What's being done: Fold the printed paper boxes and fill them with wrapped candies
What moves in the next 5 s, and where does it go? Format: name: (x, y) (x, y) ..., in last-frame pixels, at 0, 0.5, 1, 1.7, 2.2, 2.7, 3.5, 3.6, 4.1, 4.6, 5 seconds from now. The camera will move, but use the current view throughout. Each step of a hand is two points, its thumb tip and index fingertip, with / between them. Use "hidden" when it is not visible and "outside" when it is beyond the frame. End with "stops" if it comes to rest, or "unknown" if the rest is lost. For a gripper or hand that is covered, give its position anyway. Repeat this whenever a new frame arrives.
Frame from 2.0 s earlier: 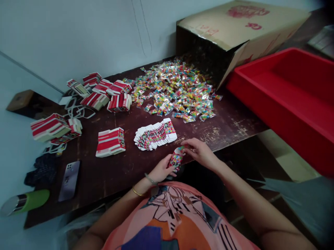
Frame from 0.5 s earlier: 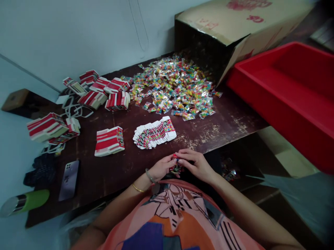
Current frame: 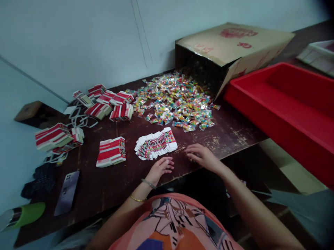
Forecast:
colorful printed paper box: (171, 138) (162, 147) (169, 172) (179, 178) (180, 195) (175, 195) (161, 195) (158, 190) (178, 166) (179, 173) (179, 173)
wrapped candy packet: hidden hidden hidden hidden hidden hidden (201, 127) (199, 134) (192, 170) (181, 158) hidden
left hand: (171, 161)/(173, 160) (158, 155)/(167, 155) (180, 179)/(178, 174) (182, 176)/(178, 171) (180, 184)/(179, 182) (173, 184)/(179, 175) (157, 196)/(164, 182) (155, 193)/(159, 184) (180, 170)/(181, 161) (181, 183)/(184, 166) (177, 165)/(185, 170)
right hand: (191, 154)/(186, 151) (167, 155)/(164, 153) (174, 171)/(173, 170) (184, 171)/(184, 171) (183, 187)/(181, 183) (173, 181)/(171, 183) (200, 131)/(199, 125) (197, 140)/(197, 132) (193, 172)/(190, 169) (182, 158)/(181, 160) (187, 167)/(183, 163)

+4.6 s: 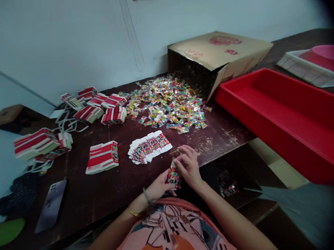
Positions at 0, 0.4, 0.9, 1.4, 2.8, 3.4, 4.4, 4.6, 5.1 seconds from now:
colorful printed paper box: (174, 176) (173, 177) (181, 176) (184, 176) hidden hidden hidden hidden hidden
colorful printed paper box: hidden (165, 141) (165, 141) (165, 141) (160, 140) (163, 177) (173, 193) (174, 196) (169, 201)
left hand: (177, 186)/(179, 169) (172, 168)/(180, 173) (181, 174)/(185, 170) (186, 174)/(189, 170) (159, 173)/(164, 171) (170, 180)/(172, 173) (173, 189)/(169, 181) (173, 188)/(172, 186) (168, 187)/(171, 177)
right hand: (176, 161)/(176, 162) (182, 170)/(177, 166) (182, 173)/(178, 168) (187, 167)/(184, 167) (161, 145)/(163, 136) (170, 174)/(166, 165) (177, 180)/(175, 179) (178, 187)/(174, 183) (168, 180)/(174, 192)

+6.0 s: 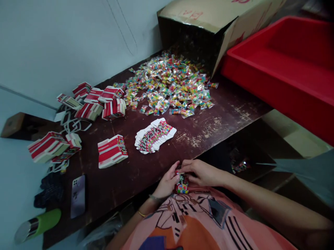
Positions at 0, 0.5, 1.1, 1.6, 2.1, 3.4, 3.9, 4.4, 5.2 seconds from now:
colorful printed paper box: (182, 185) (159, 187) (182, 162) (166, 156) (172, 159) (177, 164) (180, 164) hidden hidden
colorful printed paper box: hidden hidden hidden hidden hidden (167, 129) (167, 129) (167, 129) (171, 159)
wrapped candy packet: hidden (204, 105) (201, 111) (182, 150) (178, 151) hidden hidden hidden hidden
left hand: (181, 177)/(181, 161) (158, 191)/(161, 183) (185, 166)/(184, 156) (172, 156)/(170, 152) (179, 163)/(176, 155) (176, 156)/(183, 154) (182, 160)/(185, 152) (171, 154)/(174, 150) (178, 158)/(180, 154)
right hand: (186, 176)/(177, 178) (201, 114)/(200, 109) (202, 119)/(205, 109) (186, 159)/(185, 147) (182, 152)/(181, 151) (180, 158)/(174, 156) (182, 158)/(177, 154) (212, 139)/(208, 138) (180, 161)/(174, 151)

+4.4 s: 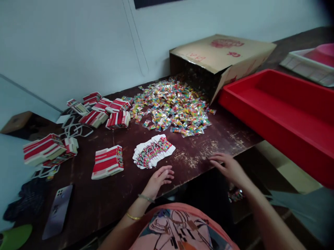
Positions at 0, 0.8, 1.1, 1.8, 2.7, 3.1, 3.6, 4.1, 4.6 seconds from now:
colorful printed paper box: (167, 145) (170, 176) (171, 189) (184, 199) (184, 204) (183, 200) (162, 205) (166, 170) (173, 178)
wrapped candy packet: hidden hidden hidden hidden hidden hidden (192, 143) (185, 187) (176, 172)
left hand: (170, 171)/(173, 167) (177, 177)/(178, 173) (179, 191)/(178, 189) (182, 190)/(179, 180) (185, 203)/(177, 174) (184, 199)/(179, 174) (163, 209)/(164, 201) (170, 171)/(169, 164) (180, 183)/(178, 174)
right hand: (210, 161)/(207, 160) (178, 180)/(173, 168) (171, 188)/(172, 187) (189, 179)/(188, 181) (184, 197)/(177, 195) (183, 193)/(176, 194) (197, 146)/(195, 141) (190, 187)/(183, 181) (181, 169)/(179, 170)

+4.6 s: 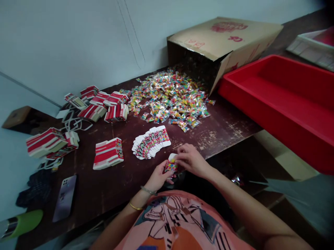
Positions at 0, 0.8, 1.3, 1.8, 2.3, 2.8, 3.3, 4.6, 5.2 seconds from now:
colorful printed paper box: (170, 167) (174, 170) (173, 171) (176, 171) (225, 160) hidden hidden hidden hidden
colorful printed paper box: hidden hidden (165, 136) (165, 136) (165, 136) (160, 134) (166, 166) (175, 177) (175, 181)
left hand: (176, 171)/(175, 164) (174, 167)/(178, 164) (174, 167)/(178, 161) (177, 169)/(181, 163) (171, 162)/(174, 157) (163, 164)/(166, 162) (169, 171)/(170, 165) (186, 190)/(178, 188) (178, 180)/(173, 166)
right hand: (177, 159)/(175, 160) (176, 166)/(172, 166) (176, 160)/(172, 160) (180, 161)/(176, 161) (217, 150)/(214, 149) (162, 138)/(162, 137) (168, 165)/(165, 160) (177, 181)/(180, 182) (180, 170)/(180, 167)

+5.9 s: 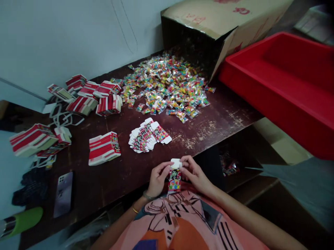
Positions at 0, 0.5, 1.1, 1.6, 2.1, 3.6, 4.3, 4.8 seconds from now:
colorful printed paper box: (175, 178) (178, 184) (176, 184) (164, 169) (150, 174) (164, 164) (170, 159) (181, 169)
left hand: (171, 167)/(173, 164) (176, 175)/(187, 171) (174, 177)/(179, 169) (165, 167)/(164, 159) (155, 179)/(157, 172) (162, 155)/(170, 156) (169, 157)/(175, 153) (183, 163)/(187, 159)
right hand: (180, 167)/(181, 164) (178, 174)/(177, 175) (177, 172)/(170, 174) (175, 185)/(168, 174) (188, 132)/(187, 123) (171, 160)/(167, 155) (170, 154)/(164, 153) (183, 161)/(176, 158)

